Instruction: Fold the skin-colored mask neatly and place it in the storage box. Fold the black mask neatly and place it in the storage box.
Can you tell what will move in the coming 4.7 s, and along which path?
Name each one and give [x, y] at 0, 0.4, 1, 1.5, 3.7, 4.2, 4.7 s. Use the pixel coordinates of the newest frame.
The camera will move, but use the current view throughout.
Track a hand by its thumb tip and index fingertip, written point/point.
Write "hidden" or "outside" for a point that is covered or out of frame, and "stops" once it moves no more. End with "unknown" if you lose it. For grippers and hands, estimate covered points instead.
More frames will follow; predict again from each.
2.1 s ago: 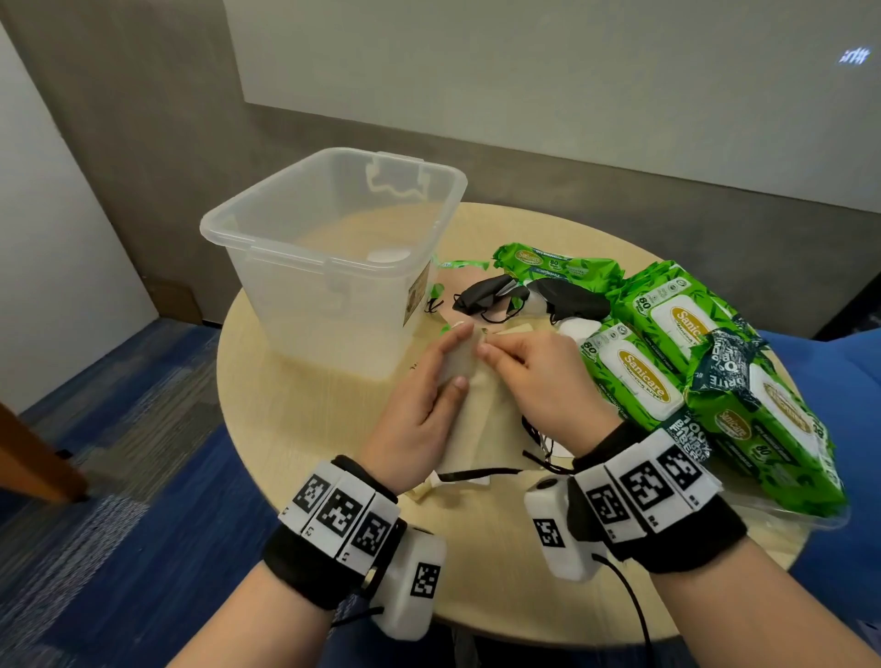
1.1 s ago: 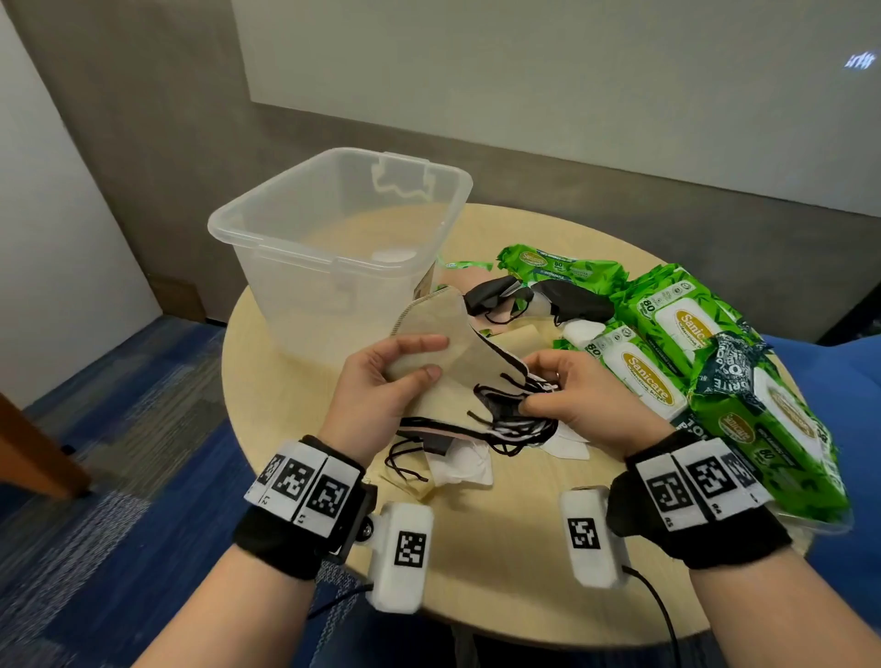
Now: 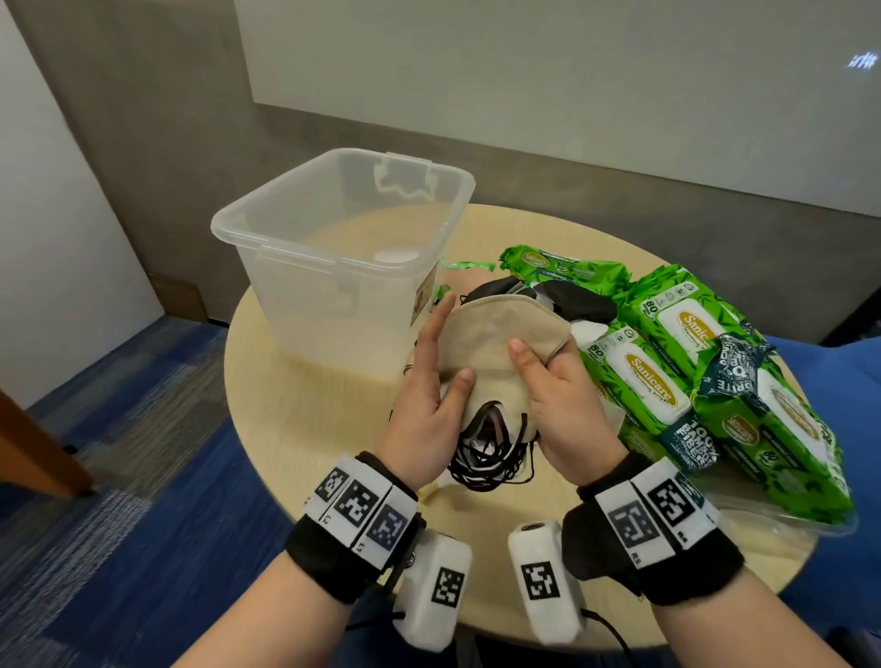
stack of beige masks with black loops: [496, 365] [489, 377] [527, 361] [472, 394] hidden hidden hidden
left hand: [474, 368]/[462, 292] [440, 372]/[484, 362] [478, 409]/[490, 392] [469, 385]/[477, 367] unknown
right hand: [506, 337]/[508, 322] [513, 362]/[542, 321] [535, 355]/[534, 333] [465, 370]/[474, 350] unknown

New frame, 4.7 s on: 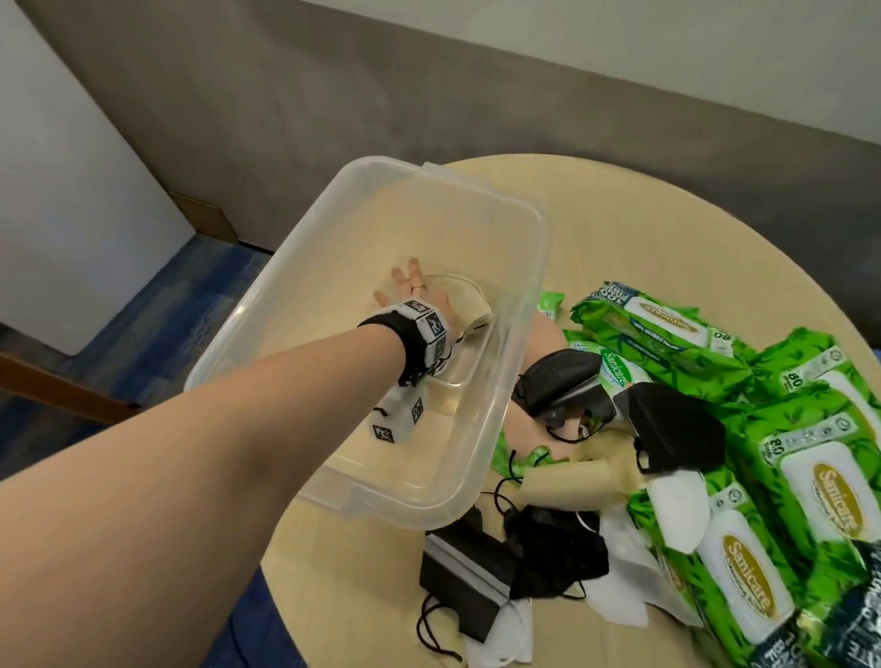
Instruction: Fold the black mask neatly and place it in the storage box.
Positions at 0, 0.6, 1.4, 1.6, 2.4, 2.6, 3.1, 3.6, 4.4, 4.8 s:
black mask: [676, 428] [676, 428] [676, 428] [676, 428] [711, 415] [736, 446] [737, 460] [713, 524] [720, 546] [795, 589]
beige mask: [570, 485] [570, 485] [570, 485] [570, 485] [616, 462] [625, 447] [648, 479] [697, 423] [738, 417] [691, 448]

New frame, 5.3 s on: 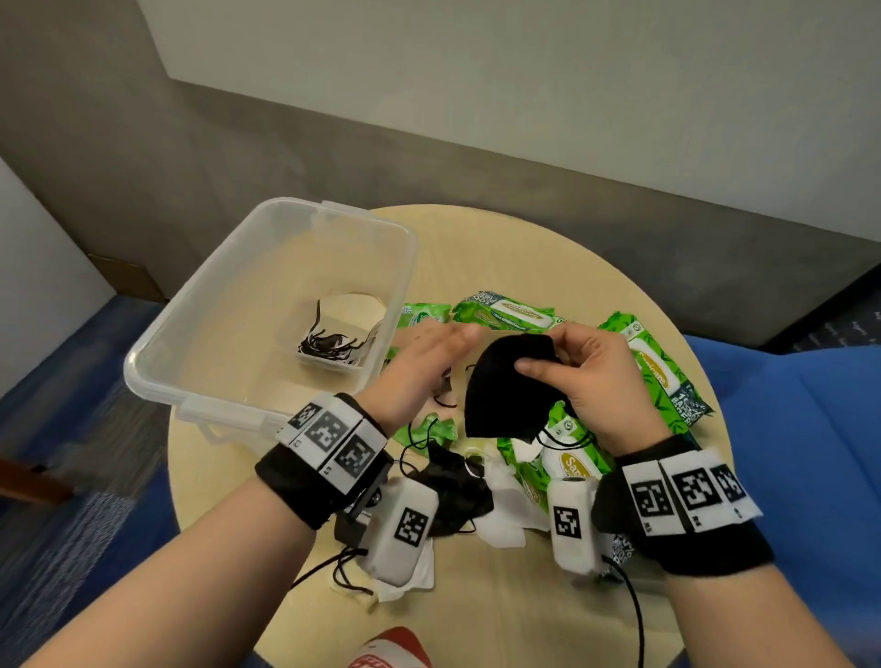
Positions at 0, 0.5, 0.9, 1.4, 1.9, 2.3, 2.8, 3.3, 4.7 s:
black mask: [509, 388] [549, 340] [484, 339] [489, 345] [400, 311] [377, 315] [392, 317] [391, 320] [387, 300]
beige mask: [475, 337] [471, 323] [476, 311] [482, 295] hidden hidden hidden hidden hidden
bunch of pink, white and tan masks: hidden hidden hidden hidden [503, 376] [495, 376] [490, 381] [498, 335] [454, 318]
white mask: hidden hidden hidden hidden [524, 430] [520, 442] [522, 441] [554, 398] [533, 298]
left hand: [495, 328]/[505, 339] [448, 309]/[460, 302] [453, 324]/[477, 317] [470, 334]/[429, 265] [367, 318]/[396, 286] [345, 316]/[370, 284] [360, 318]/[385, 287] [392, 316]/[396, 293] [442, 326]/[457, 310]
right hand: [514, 367]/[526, 356] [565, 316]/[559, 302] [505, 326]/[499, 308] [507, 333]/[503, 313] [512, 397]/[528, 367] [481, 422]/[520, 344] [514, 399]/[528, 357] [517, 364]/[517, 340] [530, 294]/[571, 237]

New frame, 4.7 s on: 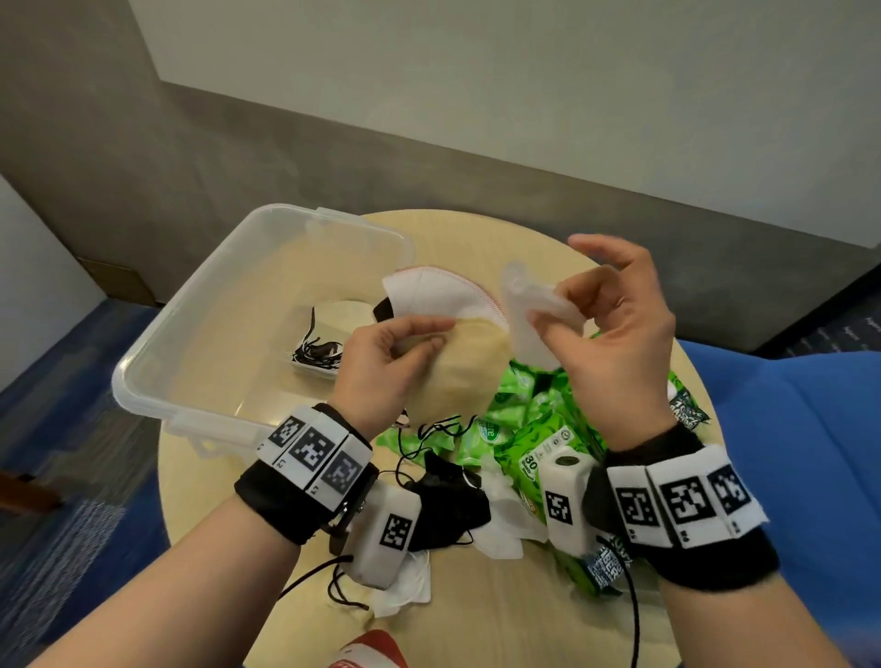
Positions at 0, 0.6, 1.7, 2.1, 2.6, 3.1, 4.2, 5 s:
black mask: [383, 310] [381, 306] [340, 299] [405, 309] [404, 312] hidden hidden hidden
bunch of pink, white and tan masks: [452, 331] [448, 290] [405, 303] [453, 299] [452, 303] [412, 277] [440, 272] [441, 306]
white mask: [534, 320] [490, 344] [528, 355] [498, 381] [474, 386] [454, 349] [463, 358] [477, 380]
left hand: [439, 338]/[455, 323] [457, 351]/[457, 306] [403, 314]/[411, 294] [483, 363]/[477, 334] [467, 335]/[470, 345] [419, 302]/[425, 308] [454, 359]/[455, 282] [415, 323]/[434, 301]
right hand: [529, 309]/[571, 253] [473, 374]/[455, 382] [534, 312]/[534, 307] [478, 356]/[492, 318] [473, 364]/[479, 315] [479, 379]/[505, 339] [481, 324]/[489, 285] [485, 368]/[513, 362]

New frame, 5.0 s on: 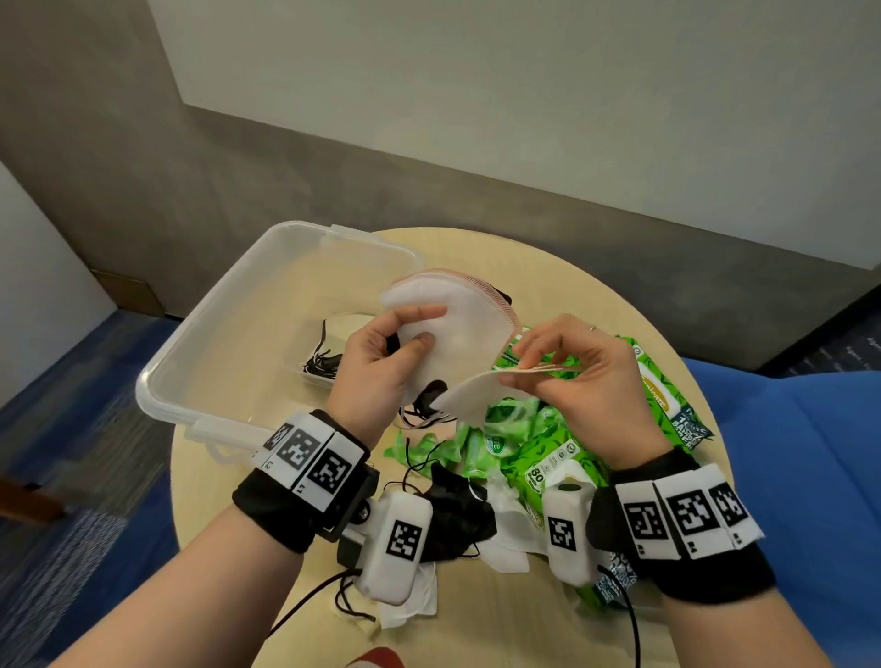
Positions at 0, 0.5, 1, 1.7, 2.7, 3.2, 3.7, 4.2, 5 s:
black mask: hidden hidden hidden hidden [481, 319] [440, 319] [440, 324] [457, 311] hidden
bunch of pink, white and tan masks: [454, 320] [446, 309] [462, 305] [470, 308] [470, 350] [518, 364] [524, 383] [474, 376] [479, 368]
white mask: [489, 390] [495, 359] [469, 364] [470, 366] [464, 382] hidden hidden hidden hidden
left hand: [429, 335]/[448, 314] [431, 337]/[457, 314] [469, 362]/[489, 339] [469, 360]/[453, 291] [448, 369]/[473, 342] [413, 335]/[428, 293] [418, 340]/[430, 314] [441, 357]/[444, 293] [460, 359]/[450, 298]
right hand: [496, 378]/[524, 373] [528, 342]/[494, 324] [474, 335]/[483, 327] [479, 340]/[492, 332] [500, 359]/[491, 360] [536, 367]/[537, 308] [569, 365]/[525, 343] [499, 356]/[510, 354] [490, 334]/[510, 308]

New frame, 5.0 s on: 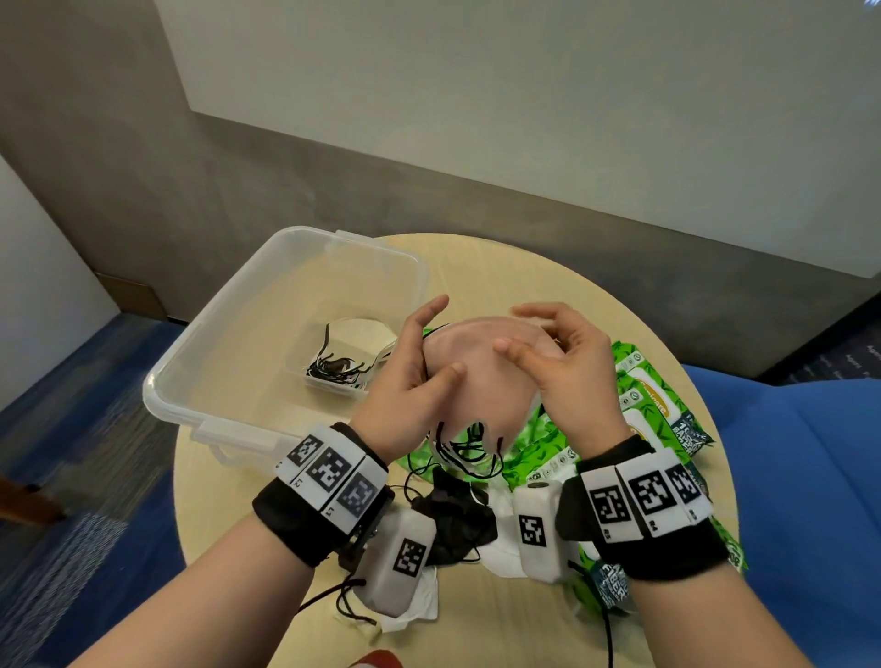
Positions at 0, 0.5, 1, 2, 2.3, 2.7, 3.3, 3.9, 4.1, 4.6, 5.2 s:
bunch of pink, white and tan masks: [482, 372] [472, 353] [472, 355] [473, 371] [457, 354] [453, 343] [457, 425] [424, 460] [415, 479] [373, 513] [378, 631]
dark gray mask: hidden hidden hidden hidden hidden [432, 408] [437, 399] [440, 394] [440, 393] [452, 416] [411, 597]
left hand: [464, 363]/[454, 303] [440, 342]/[439, 312] [445, 341]/[441, 335] [473, 375]/[491, 325] [441, 355]/[459, 340] [434, 362]/[452, 326] [420, 421]/[436, 409] [403, 473]/[425, 464] [395, 483]/[414, 470] [359, 515]/[373, 504] [380, 568]/[396, 547]
right hand: [493, 338]/[513, 312] [489, 330]/[479, 331] [496, 354]/[486, 333] [485, 354]/[493, 360] [495, 389]/[507, 375] [479, 388]/[478, 370] [473, 412]/[462, 392] [465, 409]/[444, 370] [461, 405]/[447, 387] [452, 417]/[457, 401] outside/[388, 602]

